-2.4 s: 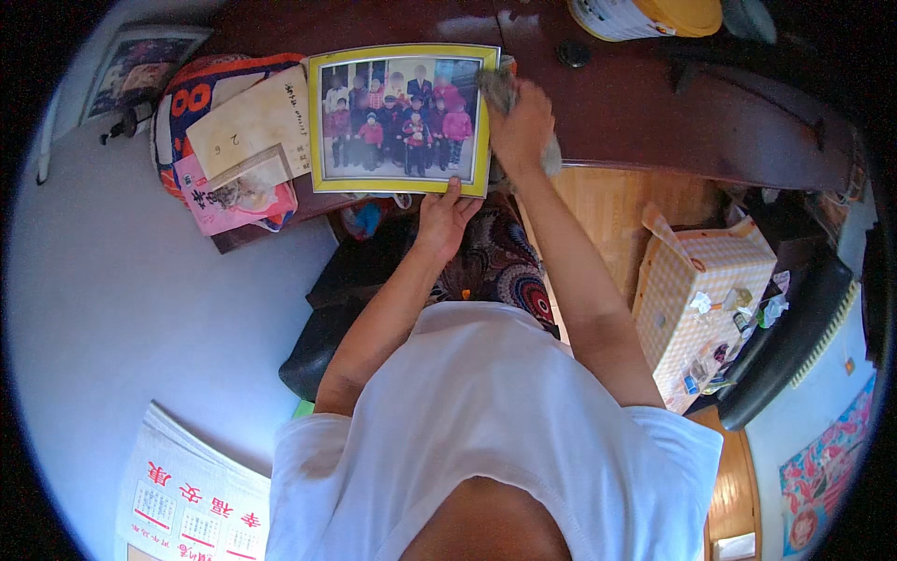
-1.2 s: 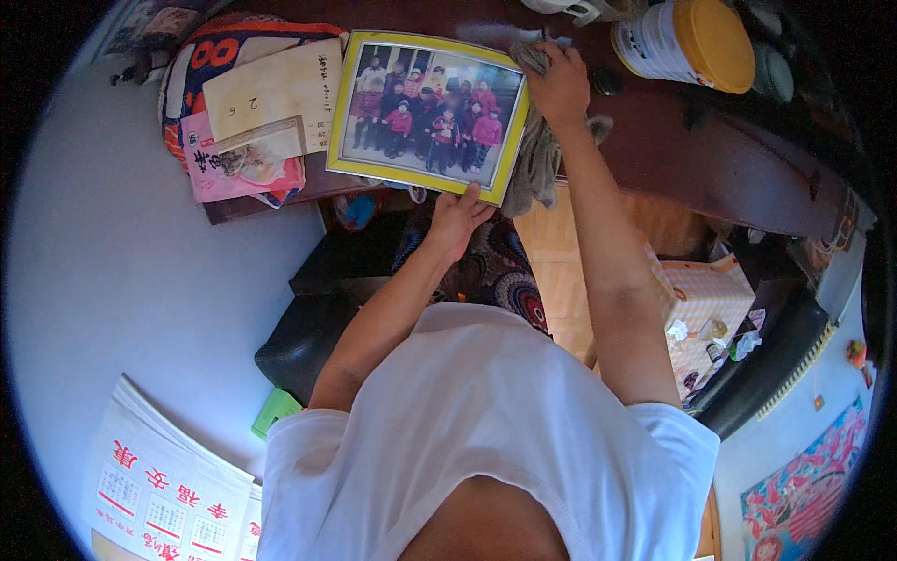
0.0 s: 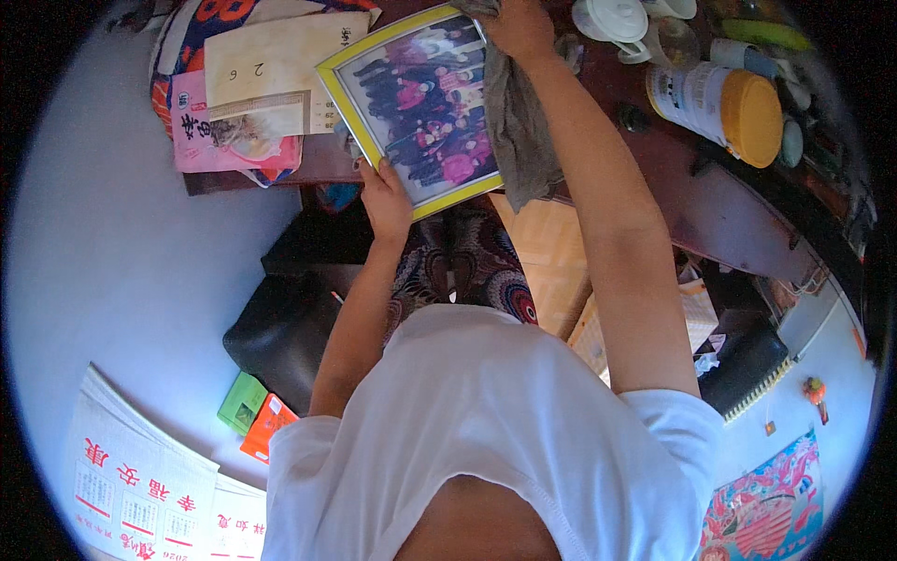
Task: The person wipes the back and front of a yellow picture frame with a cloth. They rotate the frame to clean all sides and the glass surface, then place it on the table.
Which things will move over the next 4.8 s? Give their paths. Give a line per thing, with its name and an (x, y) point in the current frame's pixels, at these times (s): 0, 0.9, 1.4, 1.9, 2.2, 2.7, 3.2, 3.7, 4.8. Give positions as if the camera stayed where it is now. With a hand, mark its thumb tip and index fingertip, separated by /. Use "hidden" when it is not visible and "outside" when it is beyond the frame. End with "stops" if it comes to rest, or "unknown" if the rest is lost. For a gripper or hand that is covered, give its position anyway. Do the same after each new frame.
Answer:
yellow picture frame: (421, 112) (426, 112) (427, 106) (422, 105) (426, 106) (423, 105) (420, 102) (421, 106) (375, 75)
grey cloth: (516, 112) (517, 116) (532, 157) (522, 144) (542, 172) (531, 162) (529, 147) (524, 141) (524, 166)
left hand: (382, 160)/(369, 159) (385, 162)/(369, 159) (378, 160)/(360, 157) (377, 157)/(355, 154) (376, 156)/(358, 154) (375, 155)/(351, 152) (377, 155)/(355, 153) (378, 155)/(356, 153) (340, 130)/(343, 125)
right hand: (486, 11)/outside (498, 27)/(499, 9) (536, 153)/(525, 121) (509, 99)/(509, 69) (538, 180)/(531, 156) (536, 157)/(527, 130) (522, 103)/(515, 80) (512, 84)/(506, 57) (490, 131)/(494, 120)

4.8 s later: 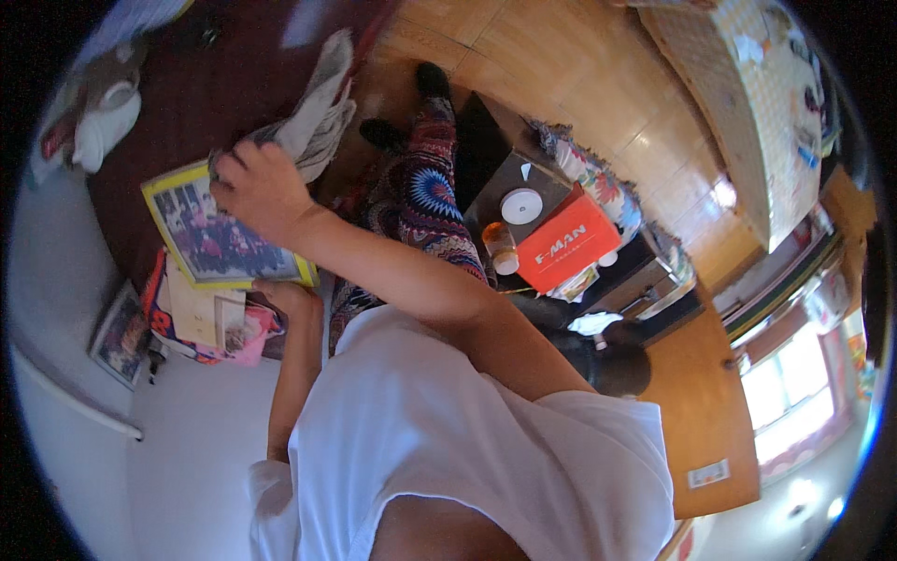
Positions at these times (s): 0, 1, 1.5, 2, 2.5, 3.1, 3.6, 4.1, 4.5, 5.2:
yellow picture frame: (224, 231) (250, 197) (254, 194) stops
grey cloth: (306, 129) (283, 123) (262, 139) (288, 141) (304, 137) (311, 136) (317, 135) (328, 129) (247, 121) (241, 129)
left hand: (252, 278)/(265, 255) (268, 264)/(279, 256) (269, 262)/(274, 262) (272, 261)/(277, 264) (275, 260)/(282, 259) stops
right hand: (232, 201)/(225, 191) (239, 142)/(205, 149) (272, 136)/(240, 142) (302, 138)/(269, 138) (314, 139)/(288, 129) (321, 133)/(297, 128) (331, 136)/(294, 133) (343, 130)/(314, 114) (196, 128)/(178, 121) (247, 127)/(217, 131)

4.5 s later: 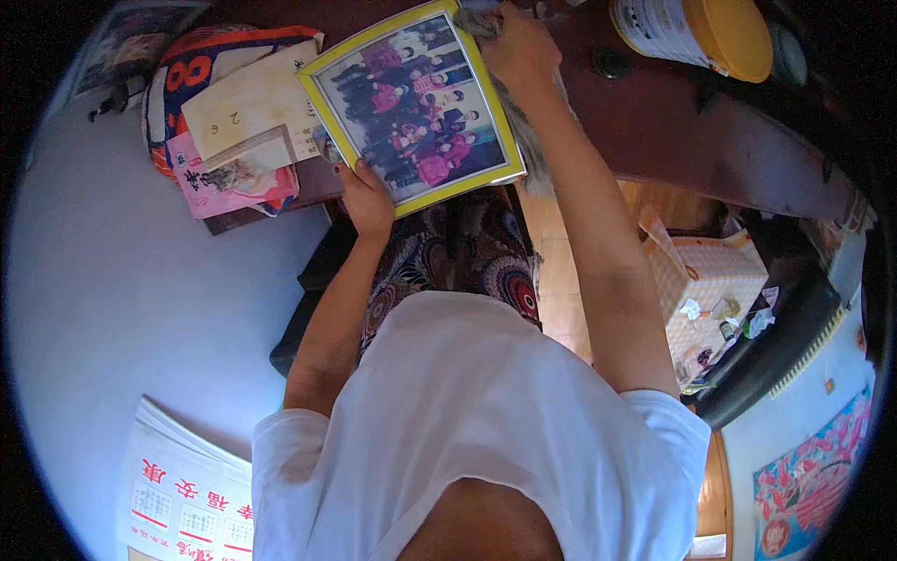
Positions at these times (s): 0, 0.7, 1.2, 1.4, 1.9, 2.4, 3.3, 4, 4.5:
grey cloth: (512, 91) (508, 90) (521, 93) (528, 74) (528, 71) (528, 70) (573, 144) (525, 134) (509, 132)
left hand: (361, 161)/(350, 162) (362, 161)/(349, 162) (363, 161)/(348, 164) (366, 161)/(348, 161) (369, 161)/(352, 162) (371, 162)/(353, 159) (388, 171)/(388, 171) (416, 177)/(432, 180) (421, 176)/(437, 180)
right hand: (489, 37)/(490, 14) (507, 93)/(499, 66) (494, 98)/(480, 67) (487, 53)/(475, 23) (488, 50)/(475, 21) (493, 52)/(480, 24) (578, 137)/(592, 127) (535, 104)/(546, 89) (511, 128)/(520, 116)

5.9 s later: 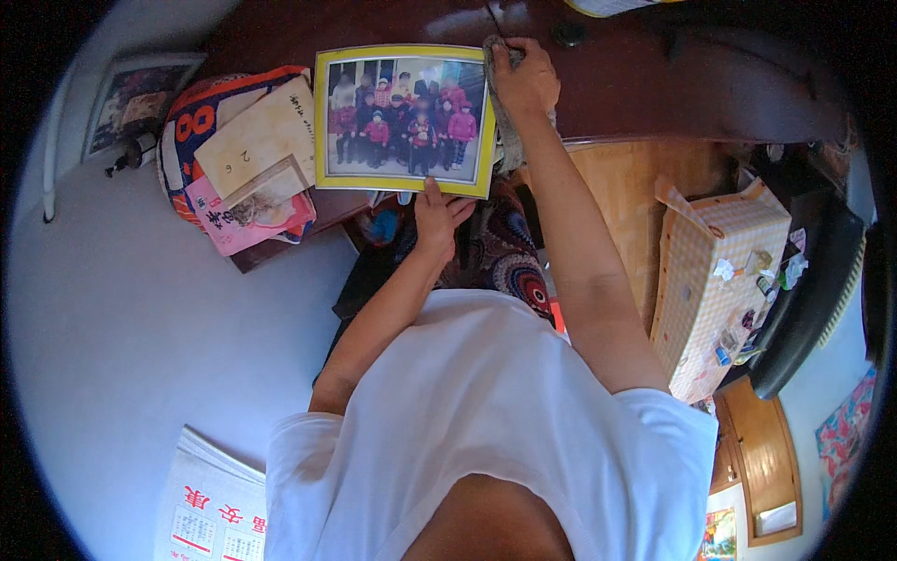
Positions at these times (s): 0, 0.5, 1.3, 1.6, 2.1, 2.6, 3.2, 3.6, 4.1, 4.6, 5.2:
yellow picture frame: (405, 119) (406, 120) (407, 122) (409, 121) (405, 117) (404, 109) (407, 109) (407, 111) (422, 111) (424, 119) (427, 119)
grey cloth: (505, 105) (507, 108) (508, 122) (511, 123) (507, 128) (499, 165) (497, 157) (510, 125) (568, 144) (498, 98) (494, 80)
left hand: (428, 175)/(450, 179) (427, 178)/(446, 179) (424, 180)/(447, 183) (423, 180)/(448, 183) (422, 177)/(450, 177) (432, 162)/(459, 162) (435, 162)/(461, 163) (402, 179)/(401, 181) (333, 154)/(333, 162) (355, 146)/(356, 153) (362, 148)/(368, 154)
right hand: (497, 53)/(509, 48) (500, 55)/(516, 46) (503, 86)/(521, 74) (506, 71)/(517, 71) (501, 58)/(514, 54) (485, 151)/(487, 141) (490, 152)/(489, 143) (498, 100)/(495, 85) (583, 97)/(575, 86) (444, 80)/(460, 55) (463, 76)/(465, 52)

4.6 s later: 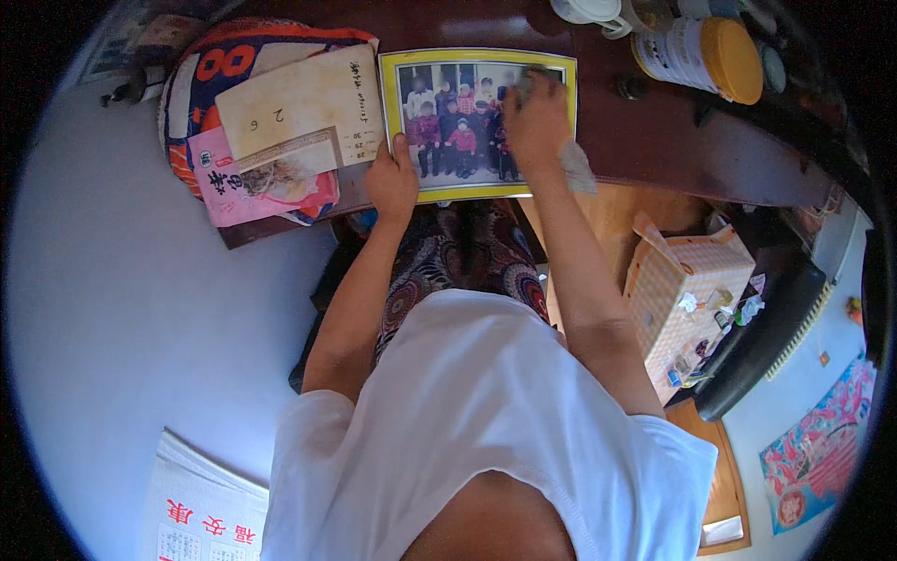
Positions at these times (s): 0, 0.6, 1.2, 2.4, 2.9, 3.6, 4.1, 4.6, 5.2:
yellow picture frame: (474, 125) (477, 126) (478, 126) (480, 131) (483, 124) (481, 125) (471, 122) (477, 91) (507, 142)
grey cloth: (554, 126) (554, 109) (564, 133) (564, 113) (541, 135) (511, 139) (519, 142) (563, 187) (621, 116)
left hand: (401, 134)/(390, 140) (406, 137)/(403, 145) (408, 137)/(403, 146) (427, 156)/(416, 145) (432, 158)/(419, 146) (425, 166)/(405, 135) (405, 176)/(385, 132) (382, 174)/(348, 120) (402, 223)/(376, 165)
right hand: (509, 94)/(529, 75) (526, 96)/(535, 75) (509, 92)/(516, 75) (539, 108)/(562, 85) (488, 159)/(490, 123) (406, 130)/(409, 84) (398, 130)/(401, 85) (509, 205)/(531, 161) (581, 70)/(624, 23)

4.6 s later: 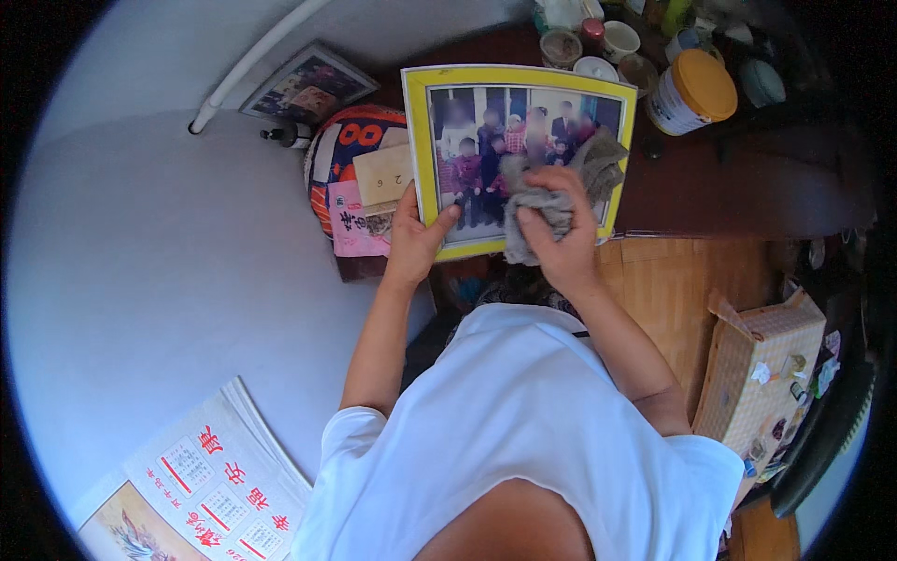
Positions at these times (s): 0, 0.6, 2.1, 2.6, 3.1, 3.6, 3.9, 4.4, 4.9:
yellow picture frame: (516, 157) (535, 187) (511, 217) (511, 231) (512, 227) (511, 226) (528, 214) (523, 219) (523, 221)
grey cloth: (554, 196) (571, 141) (572, 180) (568, 192) (570, 198) (587, 199) (579, 205) stops
left hand: (458, 209)/(439, 176) (468, 238)/(454, 202) (477, 244)/(460, 223) (508, 220)/(489, 193) (507, 219)/(493, 202) (506, 217)/(487, 196) (503, 208)/(487, 193) (501, 211)/(486, 202) (491, 229)/(477, 218)
right hand: (522, 211)/(530, 182) (538, 122)/(551, 88) (561, 180)/(566, 152) (548, 195)/(555, 168) (548, 200)/(557, 175) (545, 200)/(548, 174) (561, 198)/(564, 185) (548, 197)/(558, 181) (551, 201)/(564, 188)

